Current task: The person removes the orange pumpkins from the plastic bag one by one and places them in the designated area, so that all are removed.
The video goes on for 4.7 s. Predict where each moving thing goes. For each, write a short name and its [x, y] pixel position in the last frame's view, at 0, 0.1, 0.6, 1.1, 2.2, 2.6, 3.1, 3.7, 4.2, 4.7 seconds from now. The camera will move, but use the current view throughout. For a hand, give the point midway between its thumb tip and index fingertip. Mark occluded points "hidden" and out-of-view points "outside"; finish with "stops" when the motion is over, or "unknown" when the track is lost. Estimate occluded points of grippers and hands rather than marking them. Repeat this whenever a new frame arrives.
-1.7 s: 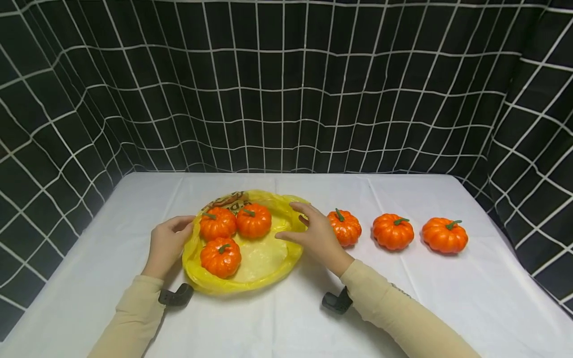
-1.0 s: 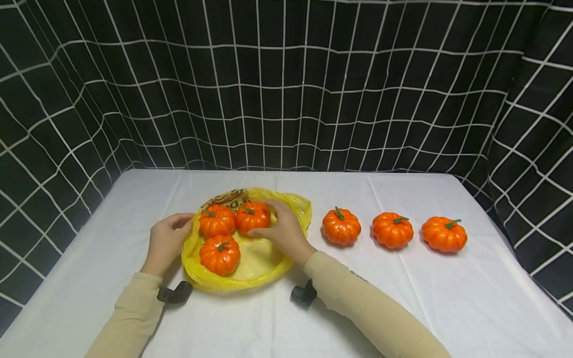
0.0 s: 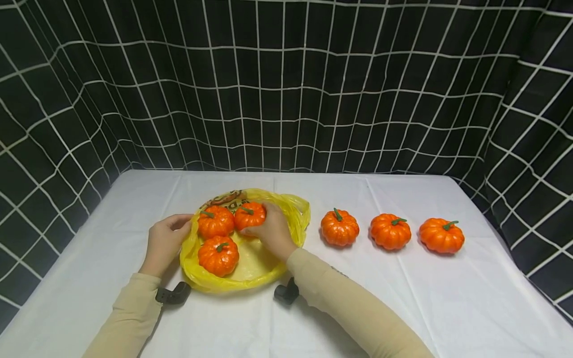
small orange pumpkin: [251, 218] [251, 218] [252, 221] [267, 224] [329, 260] [344, 273] [351, 279] stops
right hand: [267, 212] [268, 212] [270, 213] [285, 217] [342, 250] [356, 262] [362, 269] [361, 269] [363, 248] [310, 244]

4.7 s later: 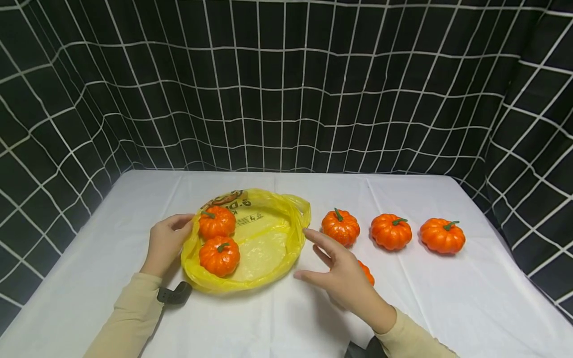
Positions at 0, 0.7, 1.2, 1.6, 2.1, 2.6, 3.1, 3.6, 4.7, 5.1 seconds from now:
small orange pumpkin: [219, 256] [219, 256] [219, 256] [219, 256] [220, 256] [220, 257] [235, 244] [272, 243] [374, 263] [406, 269]
right hand: [310, 244] [264, 238] [253, 238] [246, 241] [243, 242] [242, 244] [258, 232] [293, 232] [388, 252] [418, 258]

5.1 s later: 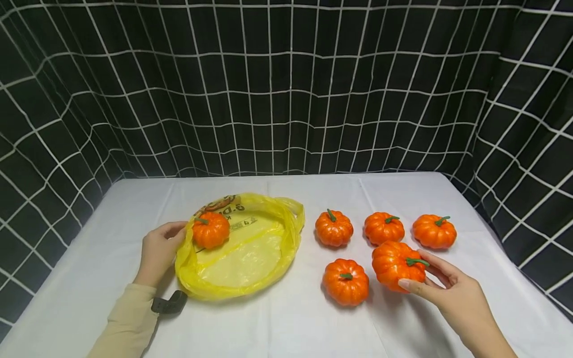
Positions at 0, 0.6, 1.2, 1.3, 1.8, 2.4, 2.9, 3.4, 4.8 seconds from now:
small orange pumpkin: [398, 266] [410, 275] [409, 279] stops
right hand: [411, 254] [422, 261] [419, 264] [420, 264] [419, 264] [421, 260] [366, 231] [283, 223] [234, 218]

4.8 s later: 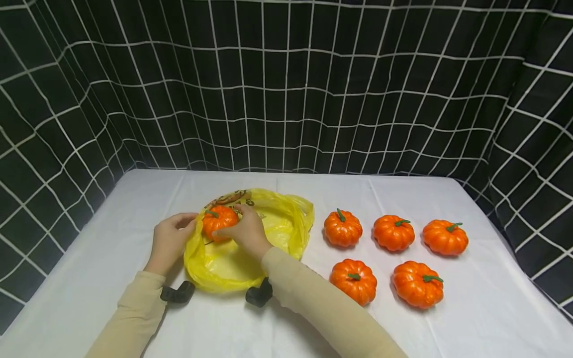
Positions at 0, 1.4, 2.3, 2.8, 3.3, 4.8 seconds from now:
small orange pumpkin: [220, 224] [230, 228] [257, 231] [279, 230] [335, 231] [468, 268]
right hand: [243, 214] [250, 218] [277, 222] [299, 223] [349, 226] [478, 257]

